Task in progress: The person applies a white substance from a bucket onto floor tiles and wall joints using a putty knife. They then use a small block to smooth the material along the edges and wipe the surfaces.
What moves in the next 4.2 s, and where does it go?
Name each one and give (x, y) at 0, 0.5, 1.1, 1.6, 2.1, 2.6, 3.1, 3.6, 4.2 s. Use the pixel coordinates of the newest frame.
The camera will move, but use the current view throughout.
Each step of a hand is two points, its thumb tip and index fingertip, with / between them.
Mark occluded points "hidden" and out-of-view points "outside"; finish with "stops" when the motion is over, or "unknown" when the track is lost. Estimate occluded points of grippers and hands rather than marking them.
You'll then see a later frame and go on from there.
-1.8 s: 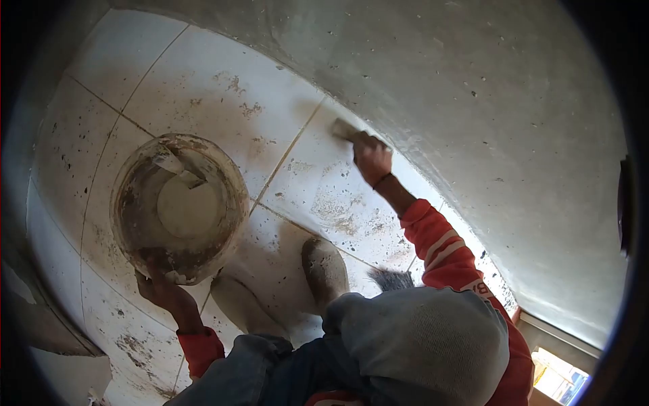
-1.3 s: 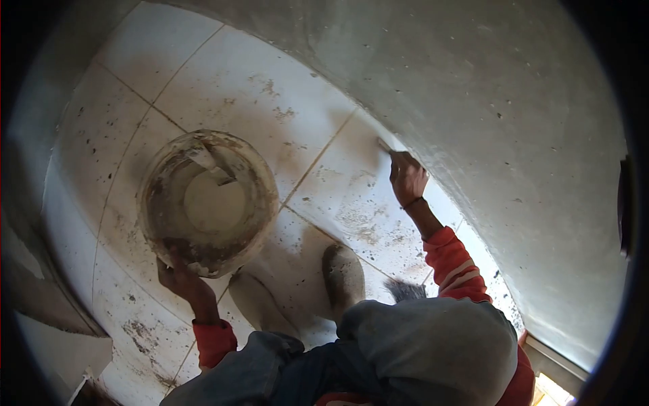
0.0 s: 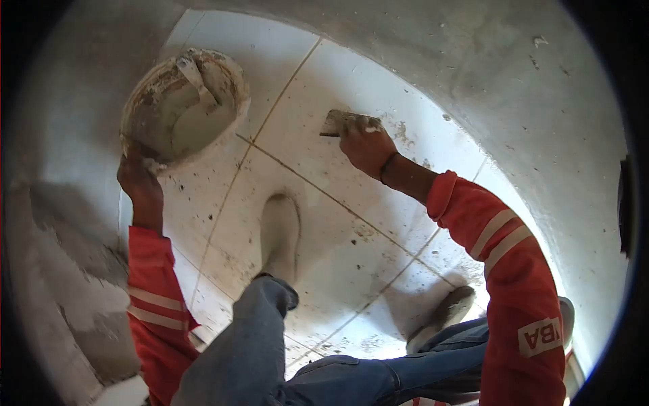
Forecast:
plaster-stained round bucket: (186, 110) (196, 104) (194, 85) (187, 89) (182, 96) (184, 92) (179, 88) (188, 90) (190, 90)
flat rectangular scraper plate: (348, 124) (321, 95) (326, 66) (246, 117) stops
putty knife with pale handle: (197, 82) (222, 76) (223, 67) (224, 71) (230, 94) (230, 104) (237, 86) (335, 56) (356, 59)
left hand: (135, 145)/(140, 139) (150, 116)/(153, 114) (150, 89)/(154, 93) (148, 93)/(151, 97) (148, 91)/(145, 112) (152, 88)/(146, 111) (141, 86)/(149, 102) (140, 96)/(152, 102) (138, 94)/(150, 105)
right hand: (352, 141)/(348, 125) (335, 117)/(333, 104) (346, 86)/(344, 81) (280, 98)/(282, 87) (227, 89)/(225, 79) (219, 106)/(226, 98) (227, 93)/(232, 101) (331, 70)/(327, 56) (364, 72)/(349, 54)

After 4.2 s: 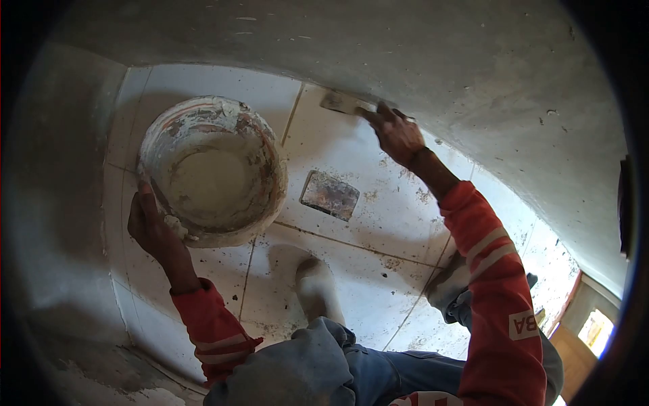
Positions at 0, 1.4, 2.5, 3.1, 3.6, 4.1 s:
flat rectangular scraper plate: (330, 195) (330, 195) (330, 195) (330, 195) (351, 187) (417, 171)
putty knife with pale handle: (353, 107) (325, 125) (334, 145) (240, 179) stops
left hand: (142, 185)/(160, 196) (140, 192)/(152, 183) (142, 196)/(151, 185) (145, 184)/(150, 175) (142, 189)/(147, 177) (141, 189)/(142, 179)
right hand: (378, 125)/(361, 108) (313, 147)/(331, 130) (332, 180)/(346, 150) (349, 191)/(358, 173) (349, 203)/(346, 187) (415, 182)/(407, 174)

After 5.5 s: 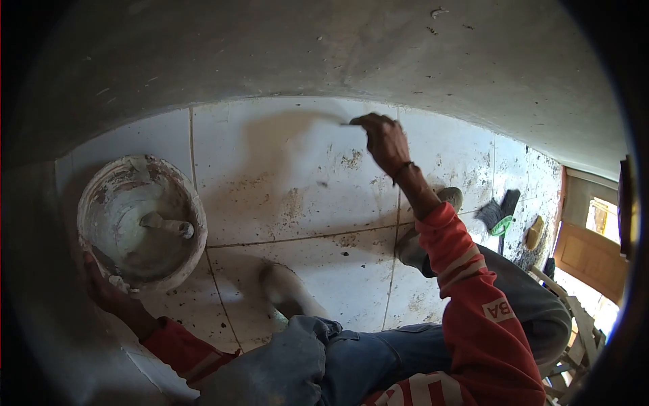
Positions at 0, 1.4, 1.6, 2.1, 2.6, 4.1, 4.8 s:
flat rectangular scraper plate: (357, 124) (339, 108) (329, 120) (304, 131) (292, 117) (241, 133) (236, 125)
left hand: (88, 261)/(89, 251) (90, 267)/(90, 256) (92, 269)/(91, 256) (96, 272)/(90, 259) (90, 266)/(91, 253) (89, 265)/(90, 253) (95, 269)/(88, 257)
right hand: (371, 124)/(356, 121) (360, 115)/(349, 104) (349, 124)/(336, 115) (330, 137)/(317, 126) (318, 126)/(306, 115) (270, 145)/(257, 126) (275, 126)/(261, 119)

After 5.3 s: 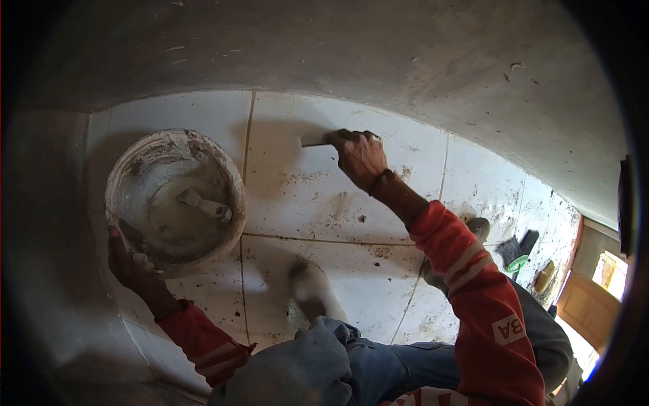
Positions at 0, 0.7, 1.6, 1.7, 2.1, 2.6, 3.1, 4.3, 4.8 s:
flat rectangular scraper plate: (324, 139) (358, 134) (397, 112) (396, 120) (383, 116) (380, 124) (387, 125) (364, 112) (371, 117)
left hand: (117, 240)/(113, 223) (115, 235)/(116, 221) (117, 234)/(115, 223) (116, 233)/(116, 221) (116, 234)/(115, 223) (117, 237)/(113, 221) (114, 232)/(114, 220) (114, 227)/(115, 217) (116, 228)/(118, 217)
right hand: (343, 142)/(330, 134) (377, 141)/(361, 133) (416, 125)/(404, 114) (414, 129)/(401, 120) (403, 123)/(390, 115) (398, 129)/(384, 123) (404, 132)/(393, 124) (381, 119)/(367, 107) (387, 126)/(375, 116)

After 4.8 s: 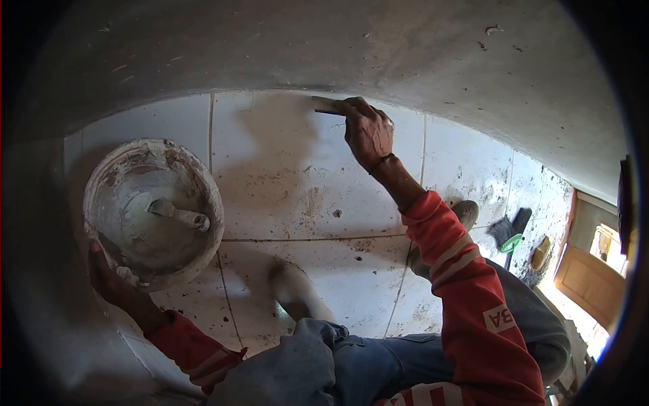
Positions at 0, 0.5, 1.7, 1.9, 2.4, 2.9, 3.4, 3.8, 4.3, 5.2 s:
flat rectangular scraper plate: (334, 106) (334, 107) (336, 129) (382, 116) (406, 116) (404, 114) (389, 105) (384, 107) (375, 130) (399, 135)
right hand: (352, 113)/(338, 105) (351, 112)/(340, 102) (357, 133)/(344, 125) (398, 126)/(388, 117) (421, 125)/(413, 115) (420, 122)/(412, 113) (406, 115)/(396, 104) (400, 115)/(392, 105) (392, 134)/(382, 130) (401, 136)/(399, 140)

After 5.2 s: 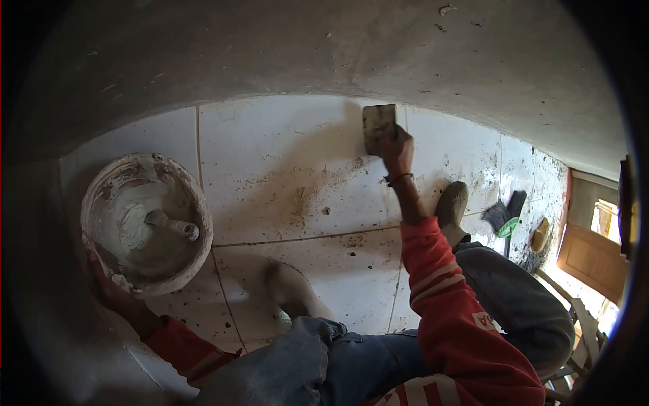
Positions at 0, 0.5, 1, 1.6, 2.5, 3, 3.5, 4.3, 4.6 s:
flat rectangular scraper plate: (379, 129) (383, 137) (364, 131) (243, 115) (227, 116) (229, 116) (229, 106) (229, 130) (219, 106)
left hand: (93, 258)/(92, 247) (95, 262)/(95, 251) (94, 261)/(96, 249) (97, 261)/(99, 250) (100, 267)/(98, 251) (105, 266)/(98, 255) (110, 272)/(99, 262) (116, 268)/(97, 257) (106, 265)/(99, 252)
right hand: (381, 129)/(380, 133) (385, 141)/(382, 138) (368, 130)/(371, 131) (262, 122)/(257, 116) (242, 123)/(241, 119) (246, 118)/(245, 116) (248, 109)/(246, 106) (244, 126)/(237, 123) (231, 109)/(234, 110)

